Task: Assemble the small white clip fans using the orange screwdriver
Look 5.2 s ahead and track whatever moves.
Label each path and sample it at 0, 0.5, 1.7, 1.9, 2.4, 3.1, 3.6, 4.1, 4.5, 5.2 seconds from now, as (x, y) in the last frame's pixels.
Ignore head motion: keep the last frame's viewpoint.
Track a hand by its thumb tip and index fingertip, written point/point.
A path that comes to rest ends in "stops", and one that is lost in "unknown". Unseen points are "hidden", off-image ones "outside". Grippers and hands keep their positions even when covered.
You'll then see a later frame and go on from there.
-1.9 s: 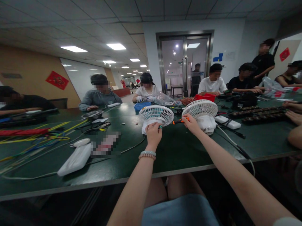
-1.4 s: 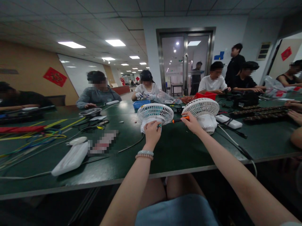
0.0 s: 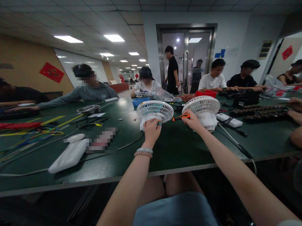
right hand: (183, 119)/(184, 116) (182, 116)/(184, 118) (183, 118)/(182, 114) (183, 116)/(183, 115) (184, 114)/(183, 114) (185, 112)/(183, 115) (181, 113)/(183, 117) stops

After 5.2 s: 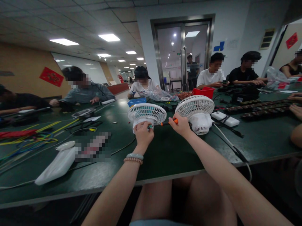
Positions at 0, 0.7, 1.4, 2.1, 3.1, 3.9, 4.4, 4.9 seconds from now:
orange and black screwdriver: (169, 123) (170, 124) (170, 123) (171, 123) (174, 124) (170, 134) stops
right hand: (169, 119)/(173, 123) (170, 121)/(174, 123) (170, 121)/(174, 124) (170, 122)/(174, 124) (173, 122)/(176, 123) (171, 139)/(171, 134) (172, 140)/(173, 136) (170, 140)/(171, 134)

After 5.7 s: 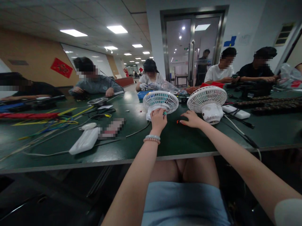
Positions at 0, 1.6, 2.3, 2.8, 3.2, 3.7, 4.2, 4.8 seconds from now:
left hand: (165, 116)/(166, 112) (150, 113)/(149, 117) (152, 113)/(149, 116) unknown
right hand: (180, 122)/(181, 117) (172, 124)/(171, 120) (168, 111)/(167, 113) unknown

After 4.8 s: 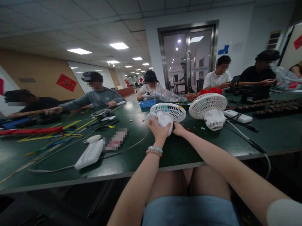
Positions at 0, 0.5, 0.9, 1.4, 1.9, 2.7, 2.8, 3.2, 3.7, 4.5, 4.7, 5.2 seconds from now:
white clip fan with teal blades: (167, 117) (166, 117) (165, 116) (162, 114) stops
all-white clip fan: (210, 110) (210, 110) (210, 110) (210, 110) (210, 110) (210, 110) (210, 110) (209, 108) (208, 107) (203, 107) stops
right hand: (172, 131)/(170, 123) (172, 132)/(170, 124) (173, 133)/(170, 125) (170, 132)/(168, 125) (172, 131)/(168, 128) (178, 119)/(177, 120) (180, 115)/(179, 116) (212, 111)/(207, 108) (205, 116)/(215, 108) (202, 116)/(209, 108) (202, 115)/(209, 107) (204, 111)/(206, 107)

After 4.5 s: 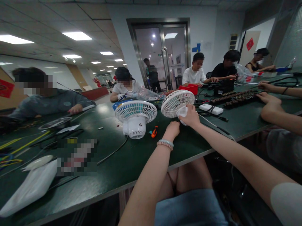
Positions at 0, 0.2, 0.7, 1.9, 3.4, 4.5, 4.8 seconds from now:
left hand: (179, 126)/(179, 127) (177, 126)/(178, 127) (177, 126)/(177, 126) (175, 124)/(175, 121) (177, 120)/(176, 118) (178, 120)/(179, 117) (178, 120)/(179, 117)
right hand: (181, 116)/(186, 107) (180, 115)/(186, 106) (181, 111)/(183, 107) (182, 106)/(183, 106) (183, 103)/(184, 103) stops

